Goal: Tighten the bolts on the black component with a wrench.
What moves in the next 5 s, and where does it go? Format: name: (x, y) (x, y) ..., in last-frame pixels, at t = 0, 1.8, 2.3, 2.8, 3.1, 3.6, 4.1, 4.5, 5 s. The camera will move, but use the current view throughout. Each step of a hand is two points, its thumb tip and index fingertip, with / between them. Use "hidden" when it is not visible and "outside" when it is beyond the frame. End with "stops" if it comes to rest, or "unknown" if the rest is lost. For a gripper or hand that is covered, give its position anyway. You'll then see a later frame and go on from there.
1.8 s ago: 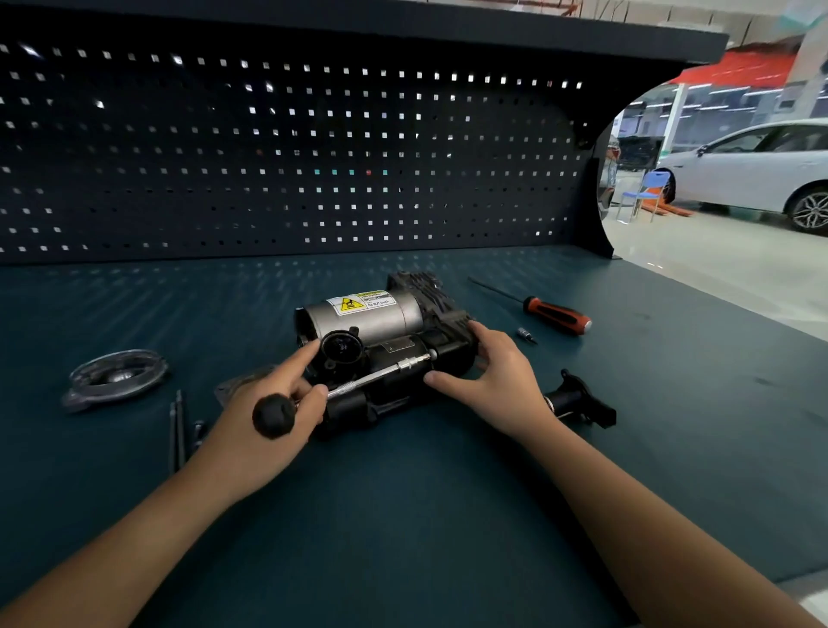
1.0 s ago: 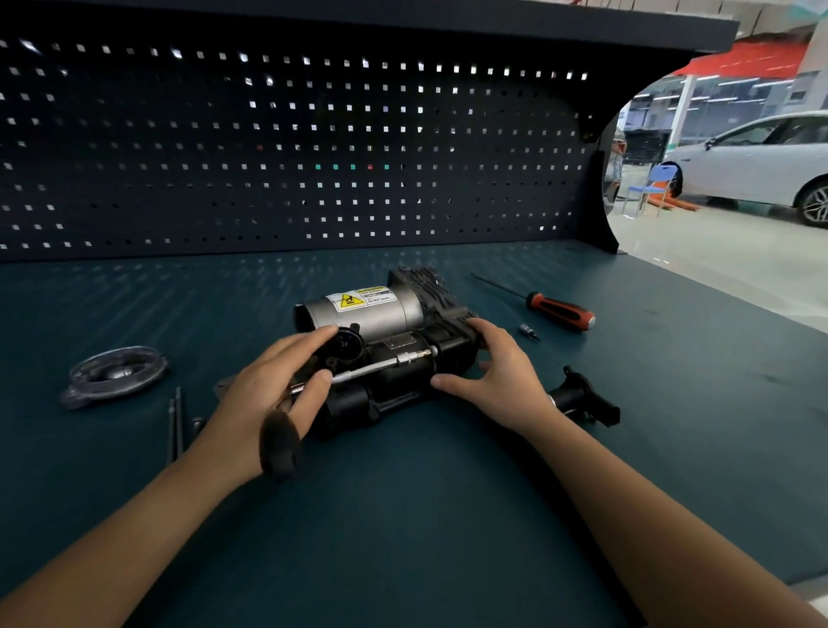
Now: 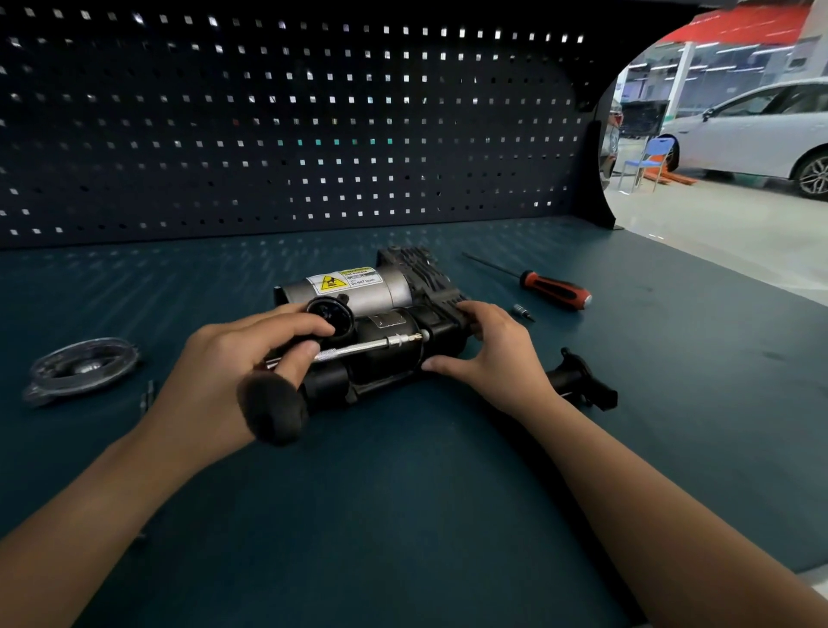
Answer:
ratchet wrench with black handle and extension: (268, 365) hidden hidden (267, 374) (257, 376) (241, 380) (248, 389) (236, 380) (231, 384)
black cylindrical housing: (365, 359) hidden hidden (369, 360) (368, 360) (366, 361) (341, 363) stops
right hand: (419, 363)/(452, 299) (442, 288)/(418, 285) (434, 259)/(437, 300) (466, 284)/(436, 297) (475, 281)/(443, 291) (483, 307)/(468, 280) (446, 336)/(445, 354) (429, 329)/(432, 338) (435, 325)/(429, 337)

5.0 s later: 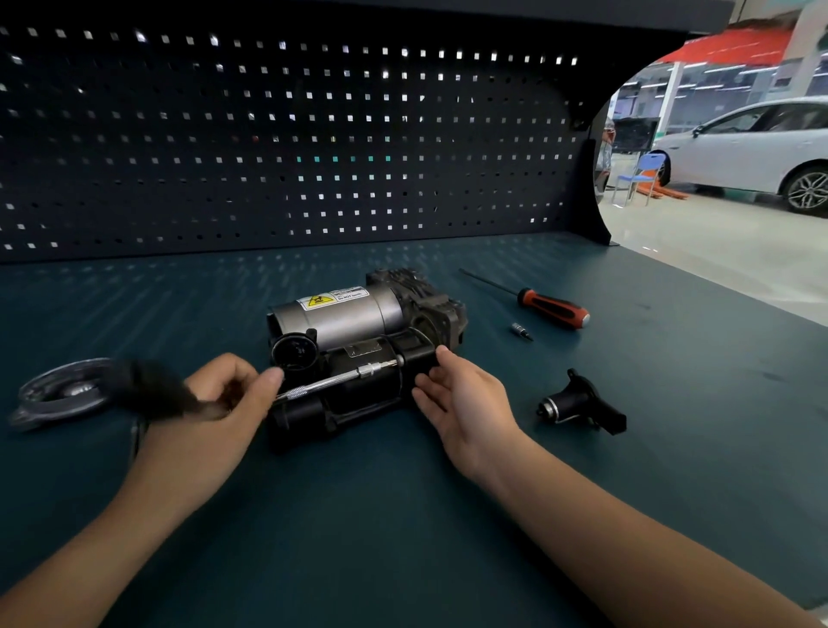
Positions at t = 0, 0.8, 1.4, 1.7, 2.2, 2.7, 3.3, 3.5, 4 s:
ratchet wrench with black handle and extension: (225, 409) (243, 422) (258, 442) (246, 438) (255, 444) (253, 429) (255, 417) (244, 418) (222, 410)
left hand: (272, 364)/(256, 401) (301, 377)/(279, 411) (286, 379)/(272, 422) (278, 363)/(276, 422) (298, 357)/(283, 413) (304, 426)/(275, 429) (310, 375)/(307, 420) (293, 379)/(298, 422) (264, 412)/(289, 413)
right hand: (434, 345)/(428, 358) (353, 351)/(353, 391) (356, 367)/(348, 392) (355, 358)/(338, 393) (348, 357)/(338, 394) (343, 358)/(335, 398) (271, 361)/(261, 328) (282, 344)/(275, 334) (452, 346)/(445, 356)

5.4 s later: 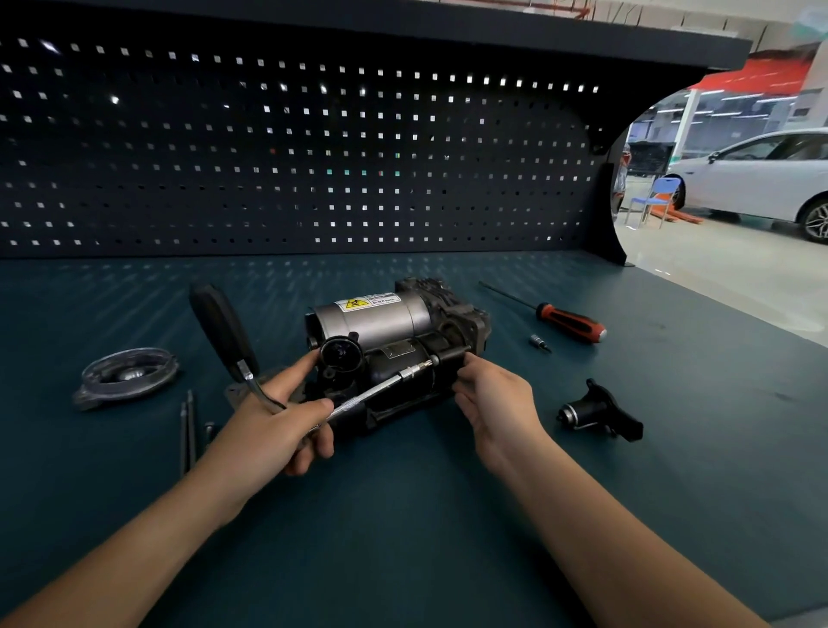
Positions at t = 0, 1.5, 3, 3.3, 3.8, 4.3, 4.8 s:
ratchet wrench with black handle and extension: (276, 408) (264, 385) (229, 397) (218, 398) (235, 403) (251, 408) (275, 397)
black cylindrical housing: (384, 385) (384, 386) (365, 399) (356, 400) (366, 393) (375, 387) (395, 369)
metal coil spring: (453, 334) (453, 334) (457, 376) (438, 348) (437, 344) (438, 344) hidden
left hand: (328, 396)/(329, 334) (323, 364)/(347, 332) (294, 393)/(316, 374) (288, 396)/(310, 386) unknown
right hand: (456, 377)/(448, 354) (474, 357)/(457, 357) (458, 355)/(459, 352) (441, 333)/(441, 325) (444, 332)/(434, 324) (448, 333)/(429, 321) (457, 335)/(442, 299)

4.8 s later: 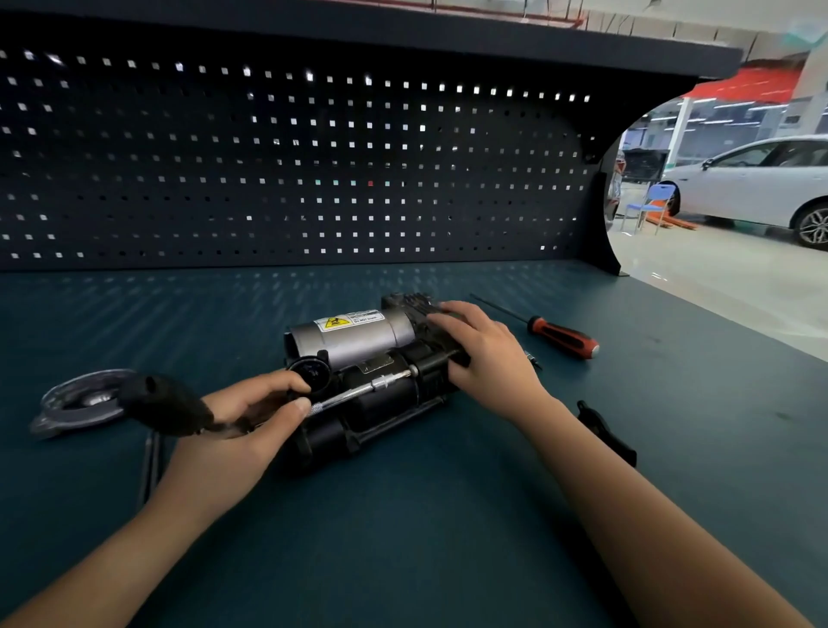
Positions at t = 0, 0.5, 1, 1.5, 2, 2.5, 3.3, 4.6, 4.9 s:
ratchet wrench with black handle and extension: (243, 426) (242, 422) (255, 420) (254, 418) (256, 421) (266, 428) (272, 436) (258, 447) (259, 444)
air compressor with silver motor and yellow label: (369, 333) (370, 331) (372, 332) (371, 333) (371, 332) (371, 332) (386, 330) (394, 335) (393, 336)
black cylindrical housing: (365, 401) (370, 398) (381, 399) (374, 396) (374, 400) (371, 400) (377, 400) (372, 411) (368, 411)
left hand: (300, 405)/(314, 394) (300, 396)/(310, 387) (312, 395)/(330, 387) (311, 388)/(320, 379) (313, 394)/(325, 388) (321, 398)/(326, 384) (338, 393)/(337, 375) (318, 420)/(322, 376) (322, 419)/(326, 370)
right hand: (442, 354)/(427, 315) (448, 350)/(441, 325) (461, 361)/(450, 327) (453, 348)/(462, 323) (450, 360)/(468, 324) (455, 363)/(468, 338) (458, 385)/(474, 366) (433, 409)/(470, 355) (431, 408)/(464, 345)

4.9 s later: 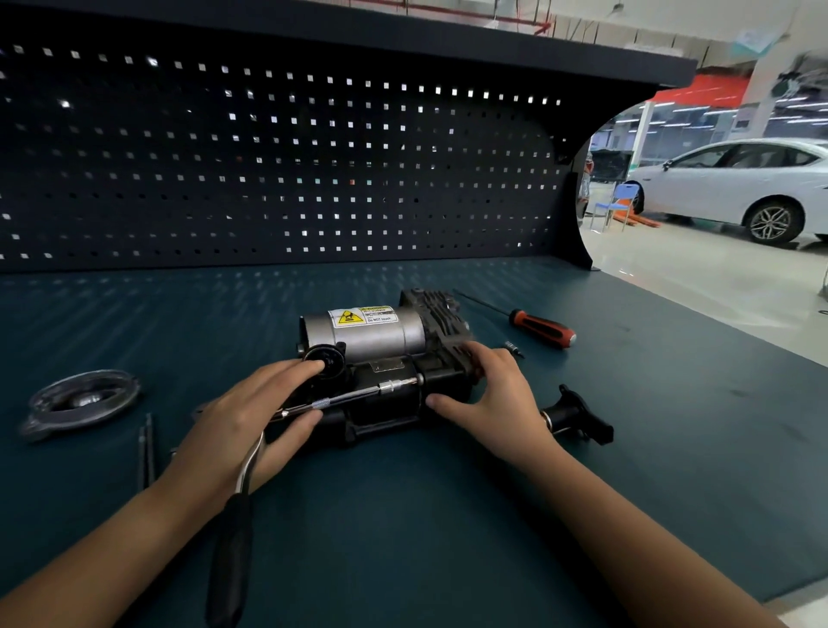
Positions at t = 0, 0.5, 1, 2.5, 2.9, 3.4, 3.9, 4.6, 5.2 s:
ratchet wrench with black handle and extension: (263, 434) (262, 429) (264, 439) (260, 413) (254, 396) (269, 405) (257, 385) (290, 394) (282, 411)
black cylindrical housing: (371, 396) (365, 370) stops
left hand: (324, 408)/(324, 362) (315, 406)/(320, 356) (324, 397)/(315, 366) (294, 359)/(303, 383) (315, 357)/(305, 379) (316, 421)/(269, 400) (270, 374)/(277, 349) (281, 402)/(297, 390) (307, 411)/(331, 398)
right hand: (423, 396)/(453, 336) (371, 363)/(347, 414) (372, 344)/(370, 393) (353, 365)/(344, 380) (349, 362)/(337, 375) (340, 363)/(320, 370) (333, 370)/(329, 373) (346, 368)/(331, 375) (350, 375)/(337, 375)

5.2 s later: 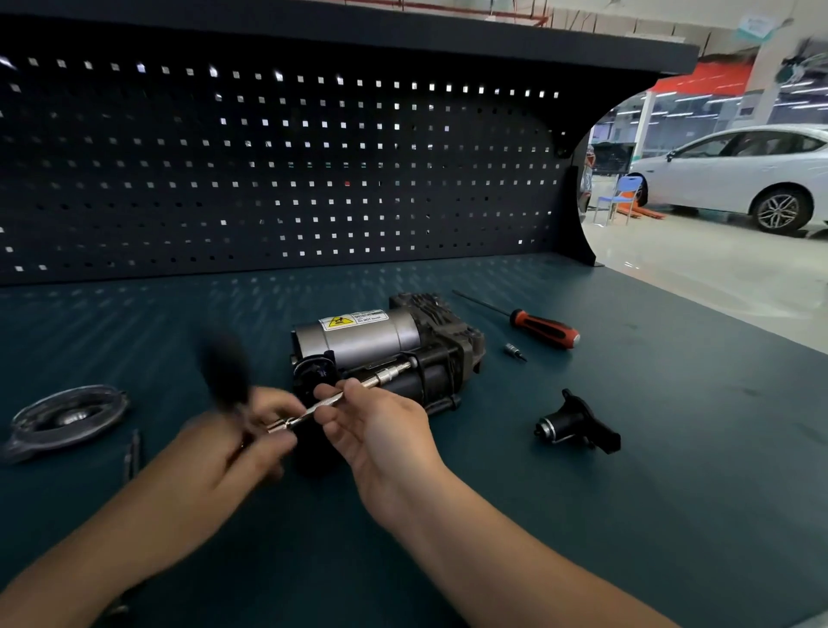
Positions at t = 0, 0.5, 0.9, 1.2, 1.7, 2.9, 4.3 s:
ratchet wrench with black handle and extension: (267, 430) (271, 439) (258, 428) (274, 431) (260, 416) (281, 415) (89, 509)
black cylindrical housing: (365, 383) (365, 383) (365, 383) (365, 383) (375, 393) (381, 398) (374, 406)
left hand: (294, 429)/(316, 416) (301, 439)/(322, 399) (294, 410)/(299, 385) (307, 390)/(318, 352) (319, 399)/(321, 345) (315, 369)/(323, 365) (124, 418)/(101, 434)
right hand: (340, 388)/(326, 389) (432, 339)/(437, 371) (452, 377)/(451, 386) (435, 394)/(437, 406) (438, 386)/(442, 390) (450, 371)/(474, 325) (424, 376)/(473, 322)

